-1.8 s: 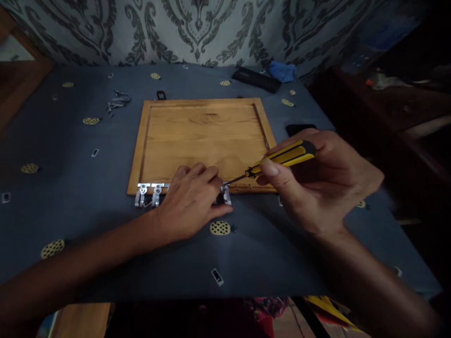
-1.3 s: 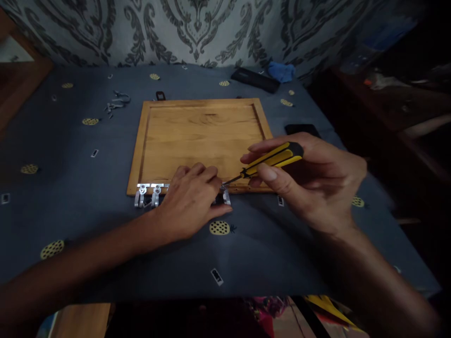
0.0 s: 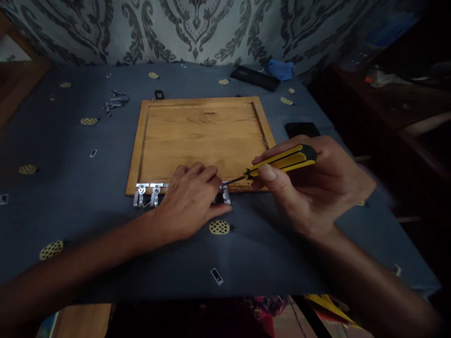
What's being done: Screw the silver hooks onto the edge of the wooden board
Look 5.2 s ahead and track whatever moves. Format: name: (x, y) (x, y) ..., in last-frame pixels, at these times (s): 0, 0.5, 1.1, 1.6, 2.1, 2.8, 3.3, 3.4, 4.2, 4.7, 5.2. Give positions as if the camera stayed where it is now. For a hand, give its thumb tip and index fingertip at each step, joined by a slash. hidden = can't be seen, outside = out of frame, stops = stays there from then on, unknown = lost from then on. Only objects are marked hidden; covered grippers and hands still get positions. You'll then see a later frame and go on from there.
yellow and black screwdriver: (266, 167) (265, 167) (259, 168) (259, 169) (299, 159) (264, 164) (260, 164) stops
right hand: (253, 167)/(264, 166) (248, 169)/(264, 171) (246, 172)/(250, 175) (237, 172)/(252, 181) (300, 147)/(280, 154) (253, 160)/(257, 169) (249, 163)/(252, 163) (247, 163)/(250, 164) (253, 165)/(255, 169) (243, 167)/(262, 173) (242, 168)/(255, 178)

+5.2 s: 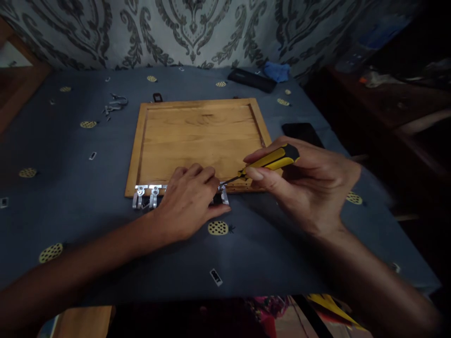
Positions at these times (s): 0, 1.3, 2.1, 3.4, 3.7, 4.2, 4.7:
yellow and black screwdriver: (256, 167) (309, 154) (262, 166) (257, 165) (256, 164) (255, 166) (305, 149)
right hand: (237, 168)/(250, 178) (288, 160)/(295, 152) (253, 154)/(257, 169) (239, 169)/(244, 161) (241, 170)/(246, 166) (235, 174)/(247, 171) (301, 129)/(282, 147)

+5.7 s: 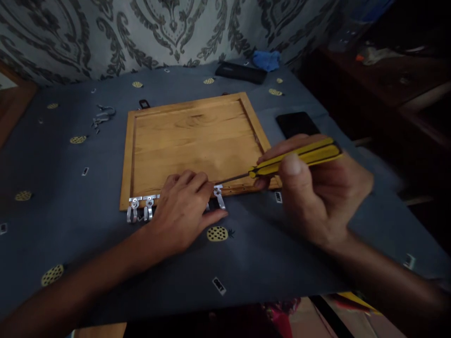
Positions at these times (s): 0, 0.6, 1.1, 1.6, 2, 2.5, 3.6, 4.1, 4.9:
yellow and black screwdriver: (273, 167) (266, 174) (257, 197) (261, 181) (255, 185) (270, 172) hidden (210, 146) (210, 146)
left hand: (224, 211)/(211, 193) (224, 211)/(211, 194) (225, 211)/(210, 196) (224, 211)/(210, 195) (224, 212)/(209, 196) (223, 210)/(210, 195) (233, 211)/(213, 192) (235, 205)/(218, 193) (228, 209)/(214, 198)
right hand: (284, 152)/(269, 163) (267, 164)/(261, 179) (243, 202)/(239, 195) (250, 185)/(244, 182) (239, 193)/(231, 192) (276, 164)/(259, 168) (145, 134)/(151, 138) unknown

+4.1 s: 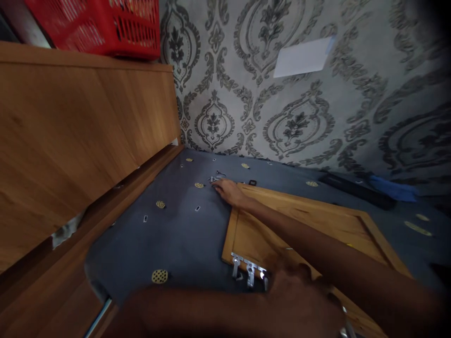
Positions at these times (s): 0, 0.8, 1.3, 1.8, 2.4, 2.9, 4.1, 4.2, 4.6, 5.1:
small metal screw: hidden hidden (350, 279) (366, 317) (355, 321) hidden outside outside (391, 335) (362, 319)

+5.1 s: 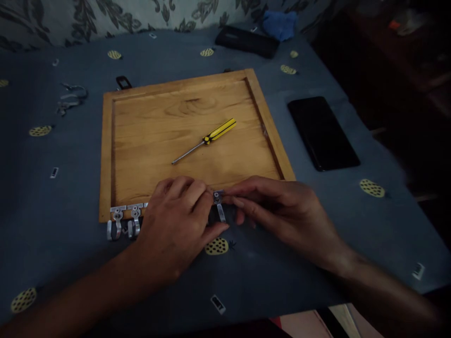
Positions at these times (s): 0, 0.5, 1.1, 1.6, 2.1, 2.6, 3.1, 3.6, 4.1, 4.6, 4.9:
right hand: (229, 200)/(223, 196) (229, 199)/(223, 204) (225, 200)/(212, 203) (225, 202)/(210, 203) (232, 200)/(222, 200) (226, 203)/(217, 204) (225, 199)/(219, 202) (231, 196)/(226, 198) (228, 203)/(222, 204) (228, 207)/(220, 210) (236, 197)/(223, 191)

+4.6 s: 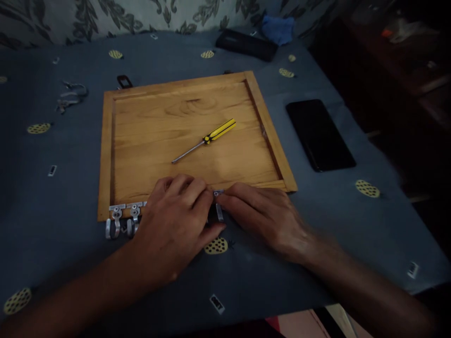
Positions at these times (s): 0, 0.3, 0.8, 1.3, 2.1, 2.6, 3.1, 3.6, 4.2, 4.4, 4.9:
yellow and black screwdriver: (207, 140) (207, 140) (207, 140) (207, 140) (252, 126) hidden hidden (277, 192) (262, 181) (262, 182) (271, 181)
right hand: (228, 205)/(219, 209) (235, 196)/(223, 190) (234, 203)/(227, 206) (242, 162)/(226, 149) (262, 128)/(266, 128) unknown

